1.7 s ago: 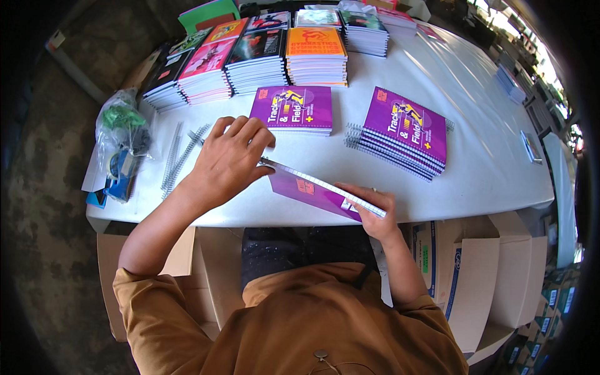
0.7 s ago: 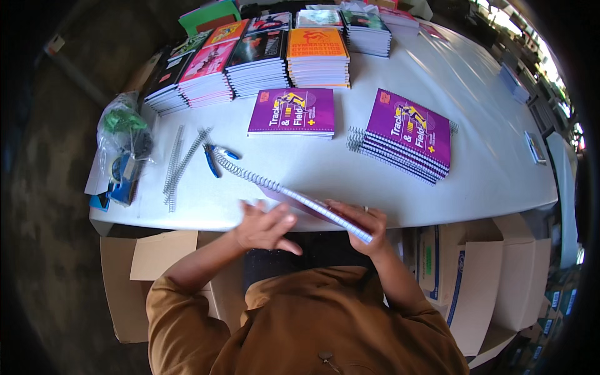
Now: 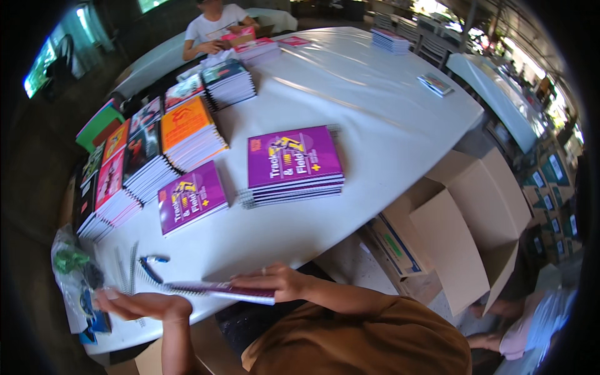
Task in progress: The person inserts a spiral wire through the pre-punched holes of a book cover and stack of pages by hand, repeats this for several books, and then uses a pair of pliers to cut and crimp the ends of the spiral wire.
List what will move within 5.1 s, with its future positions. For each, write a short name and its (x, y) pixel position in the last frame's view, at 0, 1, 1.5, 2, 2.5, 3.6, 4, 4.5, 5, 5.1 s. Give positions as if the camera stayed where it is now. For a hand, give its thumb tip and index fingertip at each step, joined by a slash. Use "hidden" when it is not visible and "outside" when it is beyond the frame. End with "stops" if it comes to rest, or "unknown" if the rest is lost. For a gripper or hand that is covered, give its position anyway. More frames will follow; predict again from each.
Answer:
purple Track & Field book: (225, 292) (241, 288) (207, 276) (233, 246) (290, 151) stops
purple Track & Field book: (191, 196) (191, 196) (191, 196) (191, 196) (191, 196) (190, 205) (205, 273) (222, 267) (232, 257) (232, 259)
metal spiral wire: (176, 289) (173, 276) (181, 273) (225, 216) (290, 126) stops
left hand: (213, 301)/(147, 290) (267, 313)/(212, 281) (262, 286)/(247, 262) (204, 249)/(142, 244) (296, 171)/(286, 155) (191, 238)/(193, 229) (128, 267)/(122, 265) (106, 262)/(107, 258) (158, 264)/(167, 274) (161, 265)/(169, 276)
right hand: (253, 293)/(235, 283) (242, 289)/(220, 277) (244, 280)/(228, 266) (268, 238)/(262, 221) (351, 153)/(340, 142) (279, 212)/(285, 186) (235, 274)/(219, 261) (249, 268)/(235, 260) (253, 251)/(242, 238) (254, 252)/(242, 239)

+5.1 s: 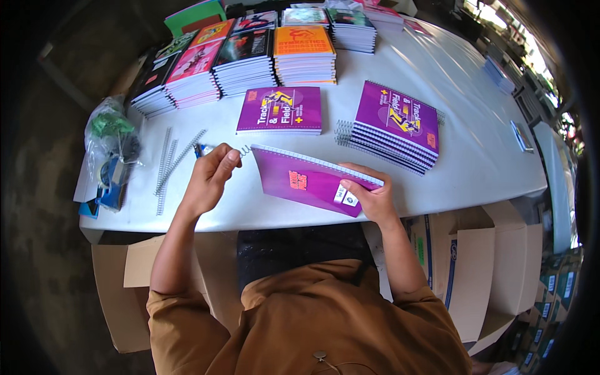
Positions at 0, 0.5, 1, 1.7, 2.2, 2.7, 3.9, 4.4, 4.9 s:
purple Track & Field book: (311, 182) (308, 188) (310, 190) (307, 194) (302, 194) (281, 214) (299, 216) (285, 198) (279, 190)
metal spiral wire: (242, 152) (243, 155) (234, 158) (240, 167) (224, 158) (222, 185) (262, 195) (233, 184) (270, 177)
left hand: (238, 151)/(236, 167) (241, 159)/(234, 163) (234, 172)/(233, 145) (246, 171)/(250, 159) (232, 173)/(196, 141) (249, 202)/(204, 169) (314, 247)/(300, 202) (315, 275)/(312, 225) (336, 254)/(332, 202)
right hand: (343, 184)/(339, 166) (343, 192)/(338, 178) (325, 196)/(318, 179) (324, 205)/(316, 185) (320, 213)/(310, 189) (307, 232)/(296, 207) (316, 216)/(307, 200) (306, 219)/(298, 203) (312, 208)/(312, 183)

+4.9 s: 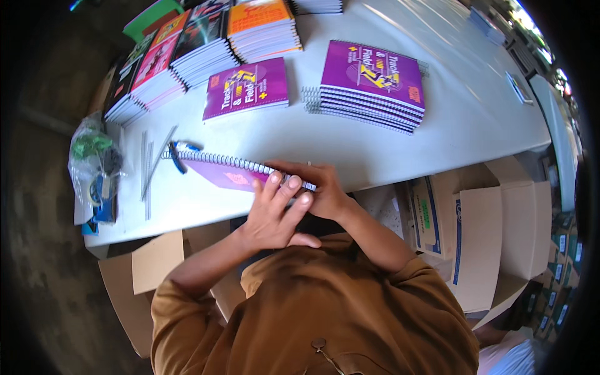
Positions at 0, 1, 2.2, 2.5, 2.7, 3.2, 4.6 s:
purple Track & Field book: (239, 176) (384, 69) (382, 76) (386, 78) (389, 80) stops
purple Track & Field book: (246, 88) (246, 88) (246, 88) (246, 88) (246, 88) (246, 88) (293, 145)
metal spiral wire: (234, 162) (380, 92) (368, 99) (373, 101) (379, 104) stops
metal spiral wire: (149, 183) (149, 183) hidden hidden hidden hidden (181, 141)
left hand: (315, 234)/(297, 181) (351, 85)/(349, 68) (323, 73)/(333, 71) (329, 76)/(342, 73) (333, 78)/(343, 75) (286, 63)/(278, 45) (184, 141)/(193, 146)
right hand: (284, 188)/(275, 163) (428, 106)/(425, 94) (421, 102)/(424, 92) (425, 107)/(430, 96) (426, 109)/(433, 99) (432, 125)/(444, 118) (314, 148)/(311, 130)

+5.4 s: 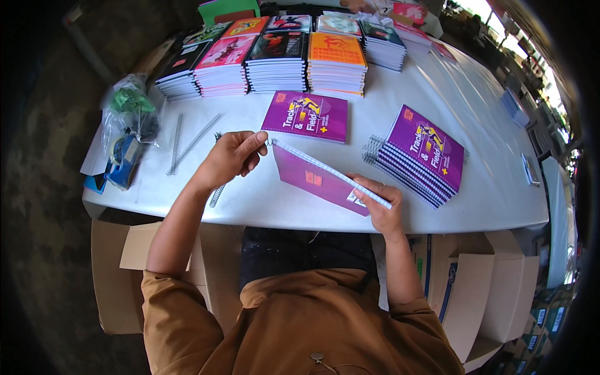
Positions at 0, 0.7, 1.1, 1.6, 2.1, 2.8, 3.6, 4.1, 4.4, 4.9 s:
purple Track & Field book: (324, 180) (333, 181) (332, 184) (336, 184) (343, 186) (337, 201) (347, 197) (334, 198) (333, 201) (344, 210)
metal spiral wire: (266, 142) (211, 186) (210, 174) (268, 153) (270, 154) (266, 153) (256, 157) (257, 151) (271, 162) (265, 165)
left hand: (264, 131)/(261, 156) (276, 148)/(277, 143) (271, 144)/(276, 157) (274, 159)/(281, 155) (264, 158)/(268, 142) (271, 183)/(253, 135) (257, 168)/(256, 158) (277, 167)/(279, 154) (297, 182)/(281, 134) (290, 214)/(265, 160)
right hand: (356, 194)/(352, 179) (361, 194)/(356, 179) (361, 198)/(355, 183) (363, 197)/(359, 184) (356, 206)/(348, 185) (332, 212)/(325, 189) (344, 205)/(342, 189) (360, 204)/(357, 192) (357, 210)/(351, 198) (347, 220)/(344, 208)

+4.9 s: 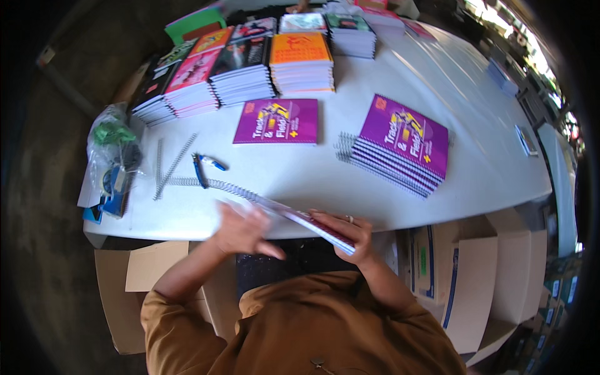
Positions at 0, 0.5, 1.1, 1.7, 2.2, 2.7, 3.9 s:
purple Track & Field book: (302, 222) (292, 227) (287, 232) (293, 223) (286, 204) (313, 213) (408, 134)
metal spiral wire: (223, 187) (252, 200) (259, 211) (226, 183) (261, 185) (320, 203) (419, 111)
left hand: (258, 229)/(218, 184) (278, 243)/(231, 196) (282, 244)/(238, 198) (309, 255)/(285, 200) (326, 254)/(325, 210) (324, 213)/(329, 178) (364, 119)/(354, 136)
right hand: (322, 226)/(316, 214) (311, 234)/(302, 216) (300, 237)/(293, 218) (307, 226)/(295, 207) (303, 223)/(298, 200) (326, 213)/(323, 195) (442, 165)/(446, 157)

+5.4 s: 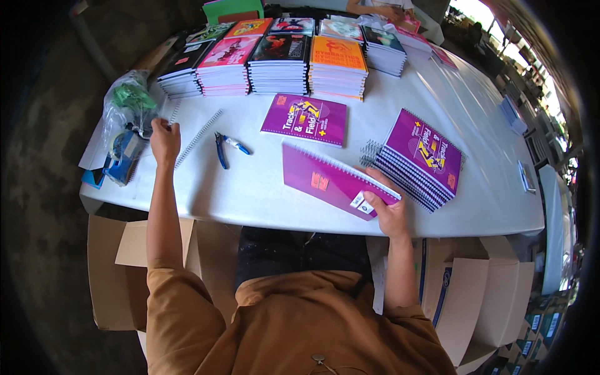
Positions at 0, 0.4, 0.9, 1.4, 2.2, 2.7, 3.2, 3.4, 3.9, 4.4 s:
purple Track & Field book: (334, 183) (333, 185) (333, 186) (330, 194) (309, 197) (310, 205) (319, 217) (305, 219) (299, 217) (301, 208)
metal spiral wire: (174, 112) (268, 143) (280, 147) (283, 152) (318, 153) (260, 159) (255, 165) (231, 161) (238, 169) (273, 166)
left hand: (177, 125)/(169, 121) (252, 166)/(272, 153) (271, 147)/(267, 157) (276, 160)/(277, 145) (264, 171)/(270, 155) (287, 205)/(253, 150) (302, 241)/(280, 184) (298, 229)/(265, 172) (306, 233)/(290, 187) (309, 250)/(296, 199)
right hand: (365, 192)/(368, 169) (363, 195)/(365, 177) (363, 197)/(362, 180) (361, 205)/(360, 189) (345, 210)/(343, 191) (343, 215)/(339, 201) (340, 220)/(337, 205) (333, 222)/(328, 210) (327, 225)/(326, 210) (326, 221)/(325, 205)

